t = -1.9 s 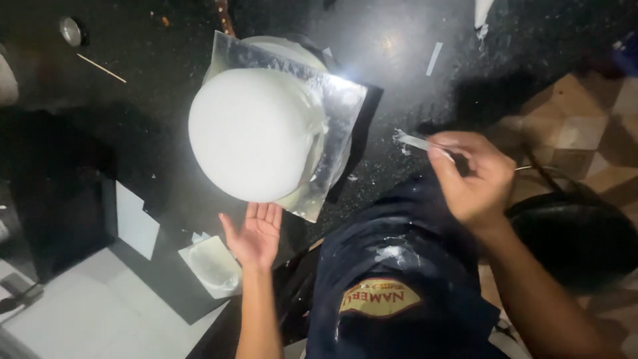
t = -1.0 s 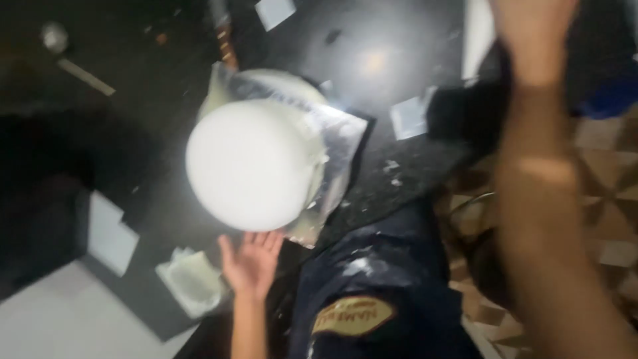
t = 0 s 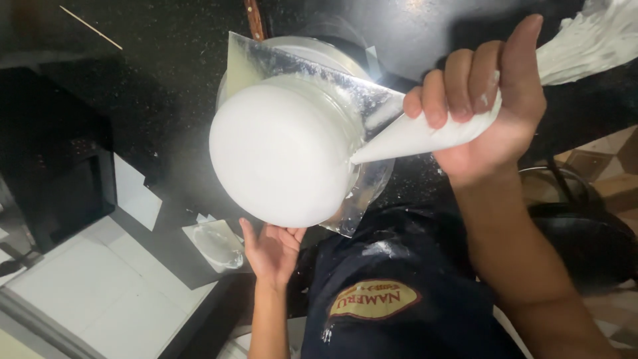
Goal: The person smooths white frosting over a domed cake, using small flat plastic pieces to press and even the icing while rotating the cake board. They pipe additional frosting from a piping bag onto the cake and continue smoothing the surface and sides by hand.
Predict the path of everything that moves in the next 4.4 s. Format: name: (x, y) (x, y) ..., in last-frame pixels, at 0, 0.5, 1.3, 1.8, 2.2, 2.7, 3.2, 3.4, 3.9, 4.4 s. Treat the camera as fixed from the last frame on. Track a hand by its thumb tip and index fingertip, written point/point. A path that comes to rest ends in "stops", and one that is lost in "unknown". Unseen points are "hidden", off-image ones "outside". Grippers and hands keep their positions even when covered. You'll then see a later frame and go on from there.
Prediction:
white frosted cake on square silver board: (286, 148) (287, 152) (290, 154) (291, 156) (291, 157) (290, 160) (286, 161) (283, 153) (302, 131) (293, 115)
white piping bag: (459, 122) (450, 130) (458, 130) (465, 126) (455, 137) (450, 138) hidden hidden hidden hidden
small flat plastic scraper: (472, 108) (472, 108) (472, 108) (472, 108) (472, 108) (472, 108) (472, 108) (472, 108) (472, 108) (515, 128)
round white turntable: (309, 50) (311, 53) (319, 58) (321, 59) (322, 61) (323, 66) (315, 64) (307, 52) (327, 24) (310, 9)
left hand: (239, 218)/(282, 194) (240, 220)/(284, 198) (244, 222)/(282, 200) (246, 223)/(280, 200) (245, 223)/(277, 199) (247, 226)/(274, 201) (244, 227)/(279, 200) (243, 223)/(286, 199) (250, 215)/(282, 200) (250, 201)/(251, 194)
right hand: (542, 31)/(492, 106) (522, 38)/(484, 116) (536, 43)/(494, 106) (552, 46)/(505, 106) (534, 58)/(494, 116) (523, 63)/(485, 121) (577, 49)/(603, 36) (469, 102)/(580, 46) (535, 127)/outside (528, 144)/(597, 120)

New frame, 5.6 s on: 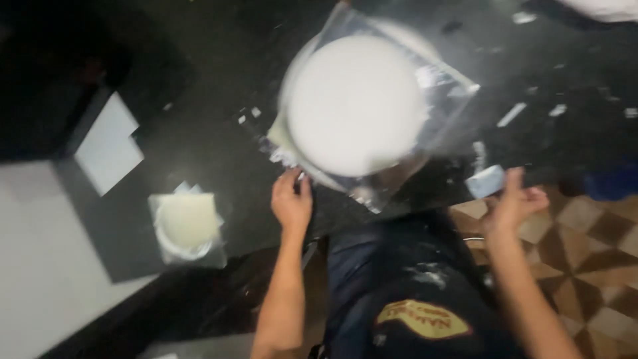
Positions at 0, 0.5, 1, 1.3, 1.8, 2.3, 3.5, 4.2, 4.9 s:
white frosted cake on square silver board: (357, 106) (260, 147) (321, 147) (321, 147) (321, 147) (321, 147) (329, 132) (333, 136) (334, 136)
small flat plastic scraper: (485, 182) (366, 194) (426, 233) (299, 289) (164, 266) hidden (588, 117) (555, 120) (554, 123)
clear frosting-smeared plastic sheet: hidden hidden (281, 207) (260, 220) (204, 245) (238, 186) hidden hidden hidden
round white turntable: (404, 34) (196, 134) (272, 119) (272, 119) (272, 119) (272, 119) (358, 59) (361, 59) (362, 56)
left hand: (300, 180)/(295, 173) (221, 207)/(213, 202) (291, 211)/(279, 195) (254, 223)/(253, 213) (198, 240)/(208, 229) (225, 208)/(237, 201) (262, 192)/(302, 187) (268, 197)/(306, 194) (271, 196)/(305, 194)
right hand: (509, 171)/(526, 180) (406, 173)/(402, 176) (477, 224)/(467, 217) (357, 268)/(354, 263) (217, 253)/(203, 239) (379, 320)/(363, 304) (489, 135)/(492, 120) (476, 134)/(478, 122) (472, 136)/(475, 124)

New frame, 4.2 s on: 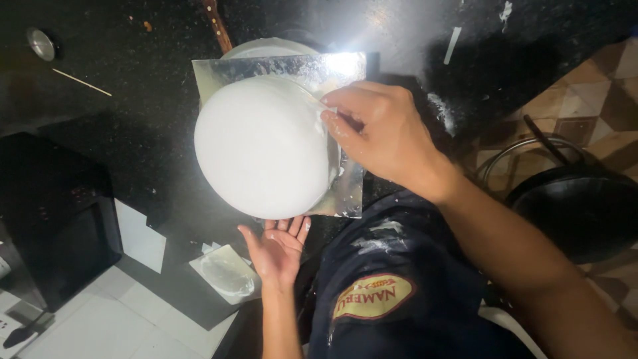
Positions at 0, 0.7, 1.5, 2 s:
right hand: (328, 115)/(327, 100) (332, 114)/(332, 100) (329, 122)/(327, 104) (332, 100)/(330, 88)

